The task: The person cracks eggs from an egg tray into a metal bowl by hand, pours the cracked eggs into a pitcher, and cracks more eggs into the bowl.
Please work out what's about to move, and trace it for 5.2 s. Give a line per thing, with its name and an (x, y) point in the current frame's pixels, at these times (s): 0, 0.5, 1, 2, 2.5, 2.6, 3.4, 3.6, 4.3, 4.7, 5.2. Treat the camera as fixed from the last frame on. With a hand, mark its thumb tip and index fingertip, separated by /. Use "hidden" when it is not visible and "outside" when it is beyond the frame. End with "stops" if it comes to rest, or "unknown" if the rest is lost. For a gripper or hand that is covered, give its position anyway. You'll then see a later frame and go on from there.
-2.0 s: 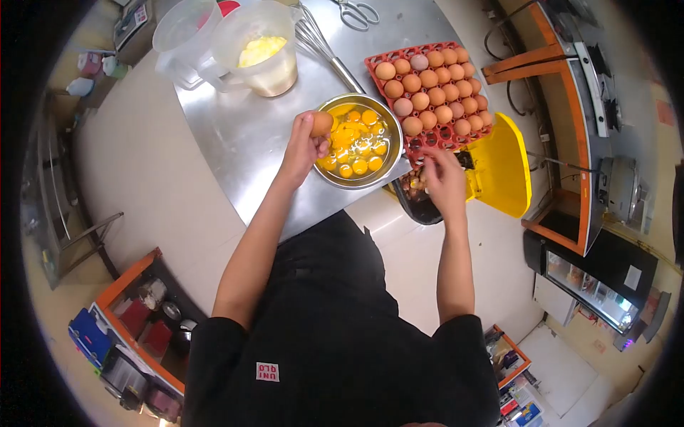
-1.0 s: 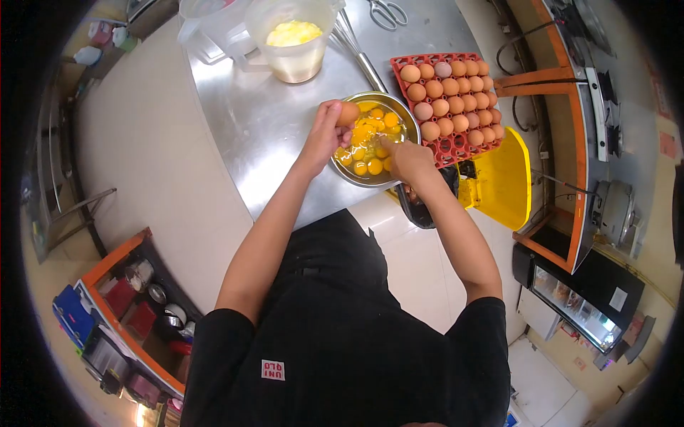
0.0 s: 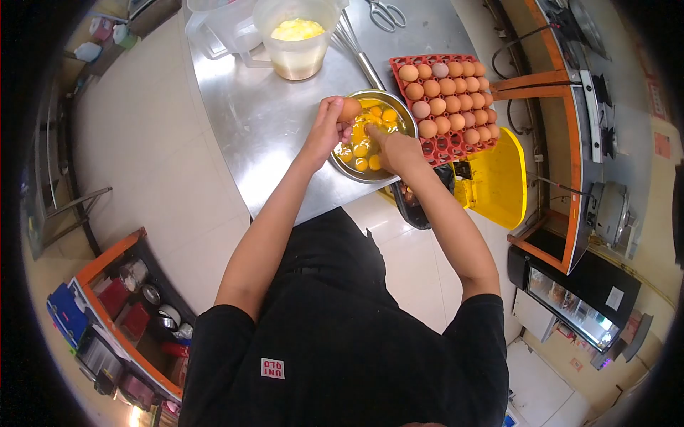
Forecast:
brown egg: (348, 110) (346, 109) (347, 108) (348, 108) (347, 107) (346, 107) (351, 110) (351, 111) (354, 109) (361, 112) (382, 115)
brown egg: (471, 137) (471, 137) (471, 137) (471, 137) (471, 137) (471, 137) (471, 137) (471, 137) (471, 137) (472, 137) (398, 116)
left hand: (338, 99)/(345, 102) (336, 100)/(344, 103) (336, 99)/(345, 103) (337, 98)/(345, 102) (336, 100)/(345, 104) (336, 99)/(344, 104) (340, 100)/(347, 104) (342, 100)/(348, 104) (345, 98)/(351, 103) (355, 99)/(356, 103) (379, 105)/(374, 104)
right hand: (385, 154)/(371, 129) (381, 159)/(371, 129) (382, 160)/(373, 140) (373, 126)/(374, 126) (390, 119)/(394, 115) (406, 117)/(409, 112) (403, 129)/(400, 128) (414, 130)/(410, 128) (474, 171)/(485, 165) (467, 135)/(483, 128) (401, 109)/(395, 109)

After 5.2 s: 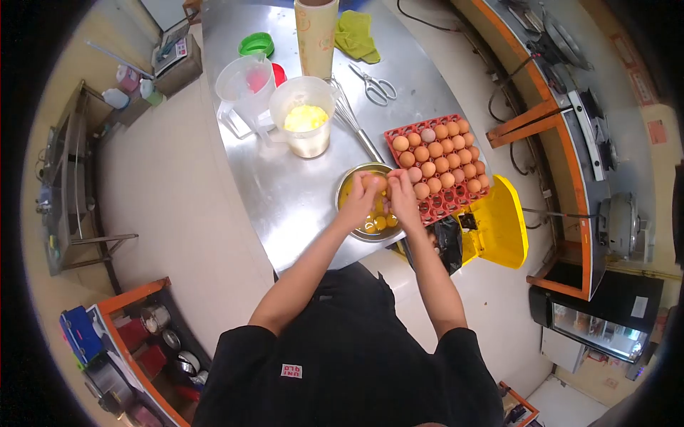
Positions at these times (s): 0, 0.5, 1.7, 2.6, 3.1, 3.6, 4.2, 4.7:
brown egg: (377, 185) (365, 187) (350, 181) (363, 187) (372, 184) (364, 185) (352, 186) (344, 184)
brown egg: (473, 186) (473, 186) (473, 186) (474, 185) (447, 182) (384, 184) (388, 191) (384, 195)
left hand: (373, 177)/(371, 176) (366, 183)/(360, 177) (350, 177)/(348, 177) (360, 180)/(359, 178) (366, 177)/(365, 175) (371, 182)/(362, 176) (356, 183)/(350, 178) (348, 181)/(344, 178)
right hand: (392, 178)/(388, 178) (390, 176)/(382, 179) (394, 190)/(398, 162) (468, 186)/(479, 177) (457, 179)/(446, 172) (388, 182)/(380, 179) (377, 194)/(380, 186) (379, 204)/(380, 182)

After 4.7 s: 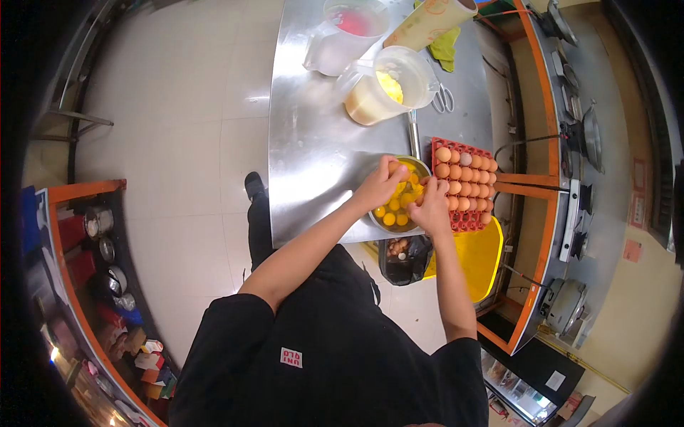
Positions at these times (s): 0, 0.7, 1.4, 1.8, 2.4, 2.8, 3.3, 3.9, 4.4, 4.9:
brown egg: (395, 168) (398, 172) (398, 176) (407, 179) (403, 177) (405, 177) (403, 175) (407, 175) (409, 180) (411, 182)
brown egg: (421, 194) (434, 198) hidden hidden hidden hidden hidden hidden hidden hidden
brown egg: (485, 218) (485, 218) (487, 219) (461, 206) (462, 196) (441, 192) (438, 195) (444, 190) (425, 189) (425, 198)
left hand: (404, 168)/(395, 162) (403, 170)/(394, 164) (403, 173)/(396, 170) (413, 178)/(406, 171) (411, 176)/(404, 168) (413, 175)/(403, 167) (411, 173)/(402, 165) (414, 175)/(406, 170) (414, 178)/(406, 174) (410, 168)/(410, 176)
right hand: (415, 201)/(426, 182) (430, 205)/(437, 190) (484, 215)/(495, 215) (460, 205)/(457, 200) (455, 192)/(456, 190) (445, 186)/(439, 185) (430, 193)/(432, 190) (438, 191)/(443, 183) (428, 184)/(428, 181) (423, 188)/(420, 182)

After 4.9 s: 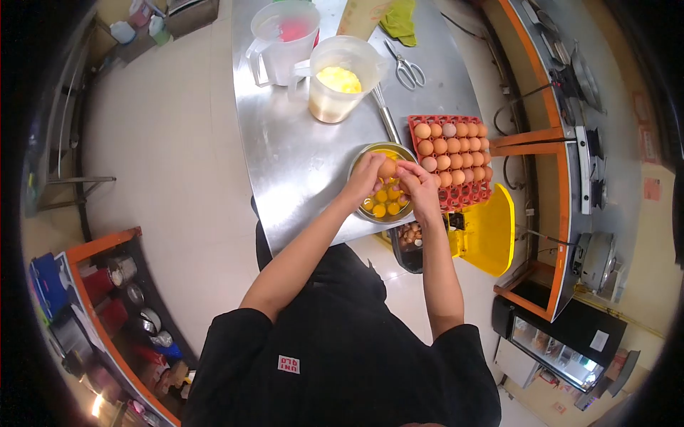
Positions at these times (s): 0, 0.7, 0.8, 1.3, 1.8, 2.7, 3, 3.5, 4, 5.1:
brown egg: (405, 181) (411, 180) (410, 180) (403, 189) (417, 187) (413, 190) (421, 192) (418, 195) (415, 194) (460, 242)
left hand: (381, 154)/(385, 162) (382, 158)/(384, 165) (382, 158)/(384, 165) (377, 155)/(389, 171) (379, 155)/(391, 170) (382, 158)/(395, 175) (381, 157)/(396, 172) (385, 162)/(397, 174) (384, 159)/(397, 171) (396, 166)/(400, 170)
right hand: (400, 171)/(396, 166) (399, 171)/(398, 172) (399, 171)/(399, 174) (402, 170)/(400, 170) (405, 180)/(405, 172) (404, 183)/(406, 177) (410, 182)/(410, 179) (407, 184)/(405, 184) (414, 182)/(411, 180) (456, 233)/(455, 233)

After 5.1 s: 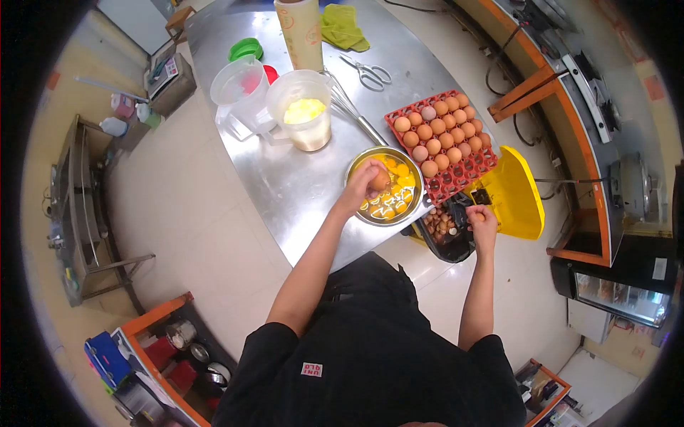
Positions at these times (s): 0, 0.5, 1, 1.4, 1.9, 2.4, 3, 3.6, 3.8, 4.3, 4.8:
brown egg: (378, 179) (398, 165) (413, 159) (402, 157) (394, 146) (500, 218) hidden hidden hidden hidden hidden
brown egg: (477, 218) (470, 223) (468, 226) (467, 226) (464, 230) (488, 266) (479, 260) (480, 260) (471, 220) (416, 183) (407, 180)
brown egg: (484, 140) (484, 140) (484, 140) (484, 140) (484, 140) (484, 140) (484, 140) (489, 135) (424, 153) (383, 183) (371, 179)
left hand: (376, 168)/(382, 170) (406, 168)/(403, 158) (421, 167)/(417, 153) (411, 161)/(406, 148) (392, 131)/(403, 142) (500, 227)/(502, 203) (489, 150)/(494, 139) (495, 130)/(492, 134) (425, 140)/(432, 149) (376, 173)/(382, 174) (365, 170)/(373, 173)
right hand: (469, 210)/(468, 211) (469, 219)/(468, 220) (467, 221)/(466, 223) (467, 221)/(465, 222) (468, 225)/(467, 225) (499, 261)/(493, 257) (488, 258)/(483, 254) (490, 257)/(485, 252) (481, 215)/(472, 211) (426, 172)/(417, 170) (407, 173)/(401, 175)

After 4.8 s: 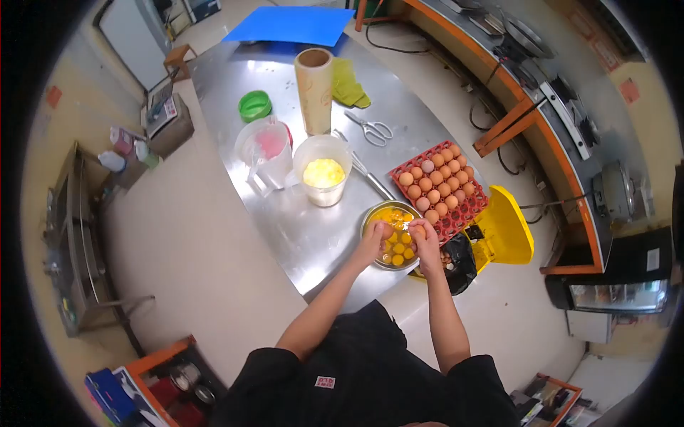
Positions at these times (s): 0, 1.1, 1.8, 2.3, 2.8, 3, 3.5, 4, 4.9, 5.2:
brown egg: (417, 231) (400, 235) (399, 242) (460, 215) (437, 236) (462, 251) hidden hidden hidden hidden
brown egg: (385, 231) (374, 228) (372, 227) (374, 228) (374, 229) (375, 228) (375, 229) (374, 227) (381, 226) (371, 224)
brown egg: (468, 189) (468, 189) (468, 189) (468, 189) (468, 189) (468, 189) (468, 189) (471, 188) (407, 227) (405, 228)
right hand: (416, 225)/(411, 227) (395, 238)/(398, 231) (398, 245)/(403, 226) (459, 223)/(456, 187) (429, 240)/(435, 226) (455, 256)/(460, 242) (467, 198)/(472, 193) (477, 183)/(475, 181) (404, 222)/(402, 222) (398, 238)/(403, 225)

